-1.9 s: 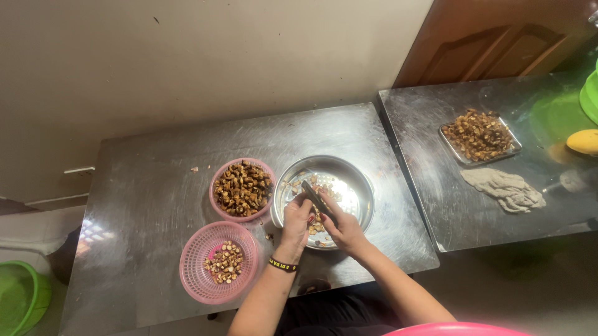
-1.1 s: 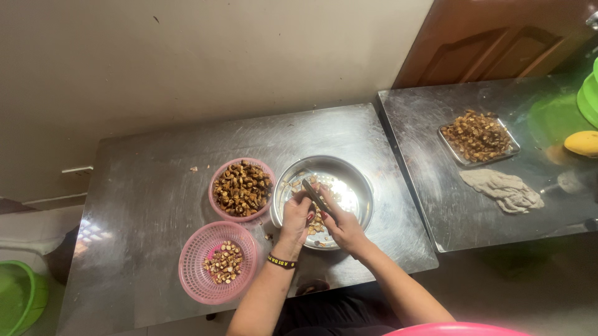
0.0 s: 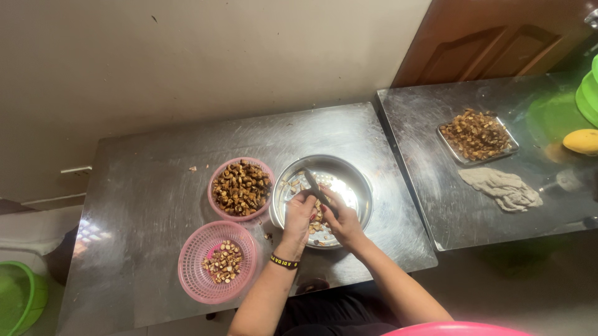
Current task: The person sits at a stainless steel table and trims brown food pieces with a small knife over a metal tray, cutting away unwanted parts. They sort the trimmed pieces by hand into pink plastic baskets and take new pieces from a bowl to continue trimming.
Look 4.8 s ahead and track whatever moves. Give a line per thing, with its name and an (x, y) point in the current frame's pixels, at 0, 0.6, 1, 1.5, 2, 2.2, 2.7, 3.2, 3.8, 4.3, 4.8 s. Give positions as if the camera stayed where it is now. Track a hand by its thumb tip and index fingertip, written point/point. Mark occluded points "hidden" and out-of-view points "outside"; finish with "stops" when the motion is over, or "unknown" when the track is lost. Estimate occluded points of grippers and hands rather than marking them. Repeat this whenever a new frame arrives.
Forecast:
right hand: (323, 209)/(323, 187) (324, 213)/(322, 185) (324, 206)/(322, 188) (323, 212)/(322, 185) (321, 210)/(322, 186) (320, 207)/(322, 186) (322, 207)/(323, 182) (324, 201)/(323, 182) (321, 210)/(318, 183) (333, 195)/(323, 182) (320, 207)/(318, 183)

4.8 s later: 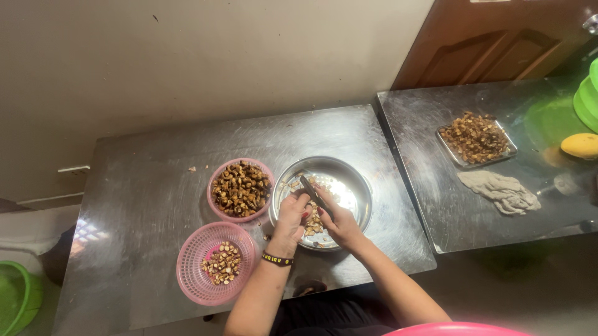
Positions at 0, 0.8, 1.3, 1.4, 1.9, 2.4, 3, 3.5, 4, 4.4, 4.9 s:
small kitchen knife: (321, 204) (341, 215) (330, 217) (329, 215) (327, 209) (335, 215) (333, 214) (327, 205) (345, 209) (327, 208) (347, 216)
handful of brown food pieces: (304, 196) (309, 191) (313, 193) (314, 194) (312, 195) (309, 198) (309, 195) (313, 198) (308, 198) (312, 200) (315, 202)
left hand: (310, 193)/(313, 190) (306, 189)/(310, 178) (314, 191)/(320, 178) (314, 194)/(321, 180) (314, 200)/(319, 182) (316, 194)/(319, 187) (316, 194)/(318, 187) (318, 198)/(322, 193) (313, 193)/(316, 190) (320, 199)/(321, 198) (321, 200)/(321, 195)
right hand: (319, 209)/(318, 185) (339, 203)/(333, 185) (328, 210)/(320, 191) (327, 208)/(320, 189) (325, 207)/(320, 189) (334, 201)/(327, 189) (332, 208)/(325, 189) (326, 208)/(325, 188) (342, 196)/(337, 180) (326, 210)/(325, 188) (342, 203)/(342, 182)

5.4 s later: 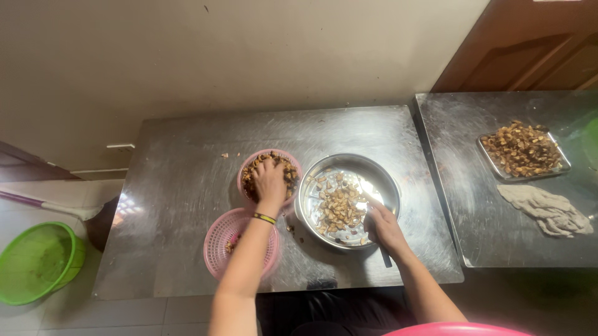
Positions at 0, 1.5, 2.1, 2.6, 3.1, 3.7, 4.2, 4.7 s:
small kitchen knife: (373, 222) (317, 222) (334, 219) (342, 222) (337, 214) (359, 219) (341, 209) (361, 212)
handful of brown food pieces: (268, 167) (300, 211) (322, 209) (323, 203) (325, 203) (325, 195) (327, 202) (326, 196)
left hand: (281, 166)/(285, 161) (305, 210)/(309, 193) (328, 210)/(333, 198) (326, 202)/(332, 189) (331, 207)/(334, 191) (327, 198)/(331, 184) (334, 201)/(338, 187) (330, 197)/(335, 187)
right hand: (370, 208)/(364, 193) (318, 228)/(317, 199) (334, 221)/(331, 202) (345, 220)/(339, 195) (338, 217)/(334, 198) (354, 209)/(350, 185) (338, 215)/(337, 193) (362, 201)/(348, 192)

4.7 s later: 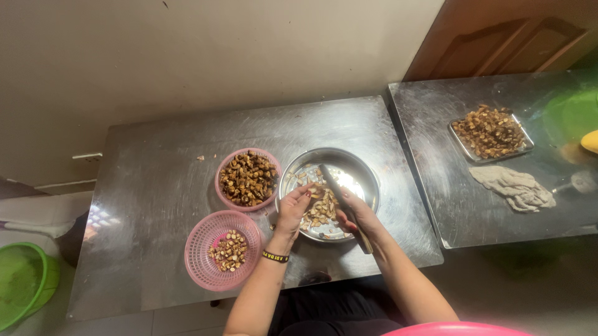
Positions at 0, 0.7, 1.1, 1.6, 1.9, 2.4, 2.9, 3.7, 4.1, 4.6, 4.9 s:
small kitchen knife: (343, 204) (323, 204) (331, 204) (340, 211) (324, 202) (323, 206) (332, 202) (323, 202) (323, 198) (327, 207) (322, 200)
right hand: (343, 194)/(330, 185) (321, 209)/(320, 188) (333, 197)/(323, 189) (336, 200)/(334, 180) (324, 207)/(321, 184) (321, 208)/(318, 186) (332, 194)/(322, 184) (320, 204)/(319, 181) (323, 198)/(320, 185) (324, 204)/(320, 183) (319, 206)/(318, 183)

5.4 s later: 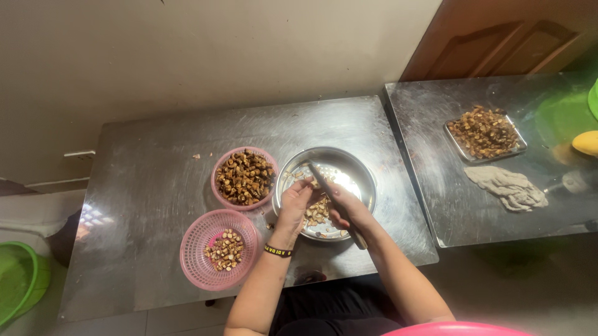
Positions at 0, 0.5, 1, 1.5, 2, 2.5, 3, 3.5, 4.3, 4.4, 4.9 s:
small kitchen knife: (335, 201) (322, 206) (336, 205) (324, 205) (332, 204) (324, 203) (324, 200) (346, 202) (318, 198) (317, 197) (331, 199)
right hand: (334, 192)/(320, 181) (321, 205)/(316, 182) (331, 190)/(324, 175) (321, 202)/(318, 181) (329, 190)/(320, 179) (321, 203)/(317, 181) (322, 196)/(315, 180) (341, 183)/(337, 169) (316, 204)/(313, 181) (315, 205)/(312, 184) (331, 192)/(321, 182)

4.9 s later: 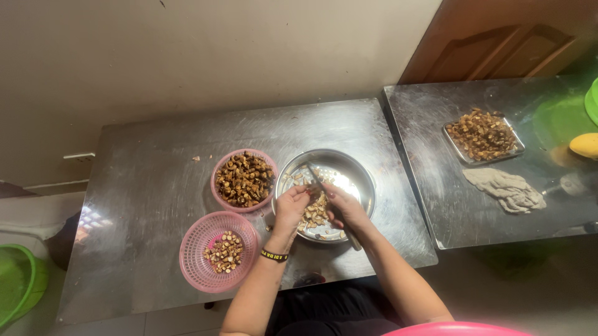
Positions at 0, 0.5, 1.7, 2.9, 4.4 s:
left hand: (310, 191)/(313, 183) (306, 185)/(311, 180) (318, 189)/(321, 186) (310, 192)/(295, 173) (316, 196)/(296, 168)
right hand: (330, 194)/(321, 184) (319, 209)/(314, 187) (333, 194)/(319, 185) (322, 207)/(320, 186) (333, 198)/(324, 186)

